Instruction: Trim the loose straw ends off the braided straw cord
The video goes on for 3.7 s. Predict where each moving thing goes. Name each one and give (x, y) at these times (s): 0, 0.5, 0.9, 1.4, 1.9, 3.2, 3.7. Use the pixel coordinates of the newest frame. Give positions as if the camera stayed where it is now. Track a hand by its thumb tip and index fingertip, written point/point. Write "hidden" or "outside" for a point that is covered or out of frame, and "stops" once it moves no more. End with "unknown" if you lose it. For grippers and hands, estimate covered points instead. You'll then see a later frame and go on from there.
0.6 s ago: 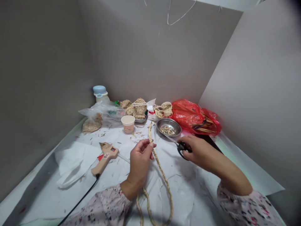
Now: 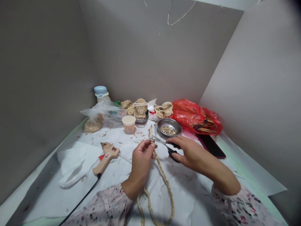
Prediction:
black-handled scissors: (168, 147) (166, 148) (166, 148) (167, 148) (175, 148) (175, 154) (175, 153)
left hand: (155, 144)/(154, 143) (157, 145)/(157, 148) (158, 146)/(157, 148) (158, 146)/(158, 147) (156, 145)/(156, 144) (156, 145)/(156, 150) (155, 145)/(155, 150)
right hand: (175, 155)/(166, 142) (172, 155)/(164, 144) (173, 156)/(164, 146) (174, 155)/(165, 149) (176, 153)/(172, 145) (185, 159)/(172, 153) (186, 157)/(173, 153)

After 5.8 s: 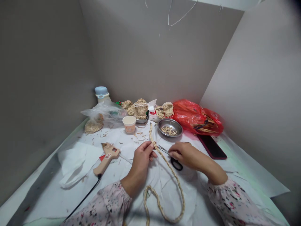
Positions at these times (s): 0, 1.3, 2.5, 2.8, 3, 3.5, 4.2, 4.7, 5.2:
braided straw cord: (174, 175) (171, 178) (171, 180) (168, 179) (170, 178) (168, 179) (174, 177) (168, 178) (169, 179)
left hand: (156, 144)/(156, 146) (168, 156)/(168, 160) (167, 152)/(171, 158) (169, 152)/(171, 158) (169, 152)/(172, 159) (170, 152)/(170, 161) (170, 155)/(172, 161) (170, 154)/(171, 160) (169, 152)/(171, 158)
right hand: (172, 154)/(171, 158) (166, 144)/(165, 146) (170, 142)/(169, 142) (169, 143)/(168, 142) (170, 142)/(168, 141) (172, 142)/(169, 140) (174, 139)/(172, 139) stops

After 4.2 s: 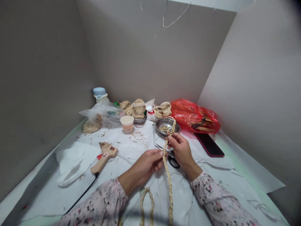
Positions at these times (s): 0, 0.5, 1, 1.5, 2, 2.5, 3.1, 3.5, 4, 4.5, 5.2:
braided straw cord: (168, 175) (163, 176) (163, 176) (166, 174) (160, 171) (164, 172) (159, 170) (159, 170) (163, 172) stops
left hand: (164, 152)/(166, 159) (164, 152)/(165, 157) (163, 150)/(166, 156) (169, 161)/(169, 158) (167, 158)/(170, 156) (169, 161)/(169, 156) (166, 158)/(167, 156) (167, 159)/(168, 157) (170, 160)/(168, 159) (162, 149)/(165, 156) (153, 142)/(152, 133)
right hand: (168, 137)/(167, 137) (170, 137)/(168, 137) (170, 137)/(168, 136) (172, 135)/(171, 134) (165, 142)/(165, 139) (168, 138)/(168, 135) (169, 141)/(170, 135) (167, 142)/(169, 134) (169, 140)/(172, 133) (173, 137)/(176, 133) (173, 137)/(176, 131)

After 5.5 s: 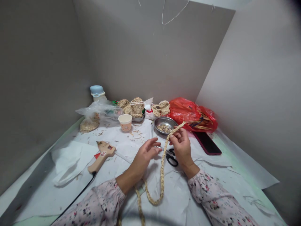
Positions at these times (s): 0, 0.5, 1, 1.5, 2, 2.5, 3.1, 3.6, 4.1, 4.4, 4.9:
braided straw cord: (162, 168) (160, 167) (161, 168) (156, 165) (154, 165) (153, 164) (150, 162) (151, 160) (153, 160) (158, 162) (162, 162)
left hand: (159, 149)/(158, 139) (167, 161)/(166, 157) (170, 162)/(170, 159) (166, 155)/(165, 156) (165, 155)/(165, 156) (163, 153)/(164, 154) (159, 148)/(160, 146) (158, 146)/(159, 145) (160, 149)/(161, 148) (164, 152)/(164, 152) (167, 156)/(165, 152)
right hand: (171, 135)/(174, 130) (170, 136)/(171, 130) (171, 135)/(172, 130) (172, 137)/(175, 131) (171, 137)/(175, 129) (172, 140)/(176, 132) (185, 129)/(184, 123) (169, 136)/(169, 129) (168, 137)/(166, 141) (163, 140)/(166, 148) (169, 134)/(171, 144)

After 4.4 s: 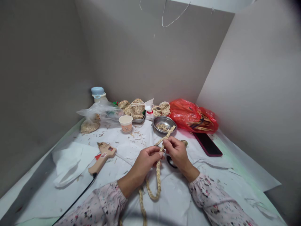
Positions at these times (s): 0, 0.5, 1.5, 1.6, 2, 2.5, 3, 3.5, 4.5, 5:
braided straw cord: (159, 163) (162, 163) (160, 164) (162, 164) (161, 158) (162, 156) (163, 153) (163, 149) (160, 147) (161, 147)
right hand: (164, 141)/(167, 150) (170, 136)/(171, 145) (164, 140)/(166, 148) (165, 139)/(168, 147) (169, 137)/(169, 146) (165, 139)/(166, 149) (168, 137)/(170, 147) (164, 140)/(168, 149) (162, 145)/(162, 149) (163, 145)/(161, 149)

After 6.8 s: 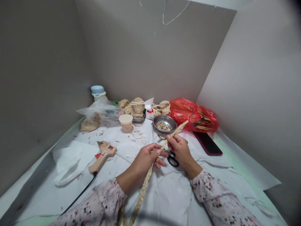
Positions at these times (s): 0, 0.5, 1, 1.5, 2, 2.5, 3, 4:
left hand: (164, 150)/(162, 150) (165, 152)/(164, 149) (170, 158)/(170, 153) (168, 157)/(170, 156) (169, 158)/(168, 154) (170, 158)/(170, 156) (163, 148)/(165, 155) (166, 155)/(166, 152)
right hand: (169, 136)/(168, 143) (164, 138)/(167, 147) (170, 135)/(171, 144) (165, 140)/(164, 147) (168, 136)/(166, 143) (166, 138)/(163, 145) (169, 136)/(169, 144) (165, 139)/(167, 145)

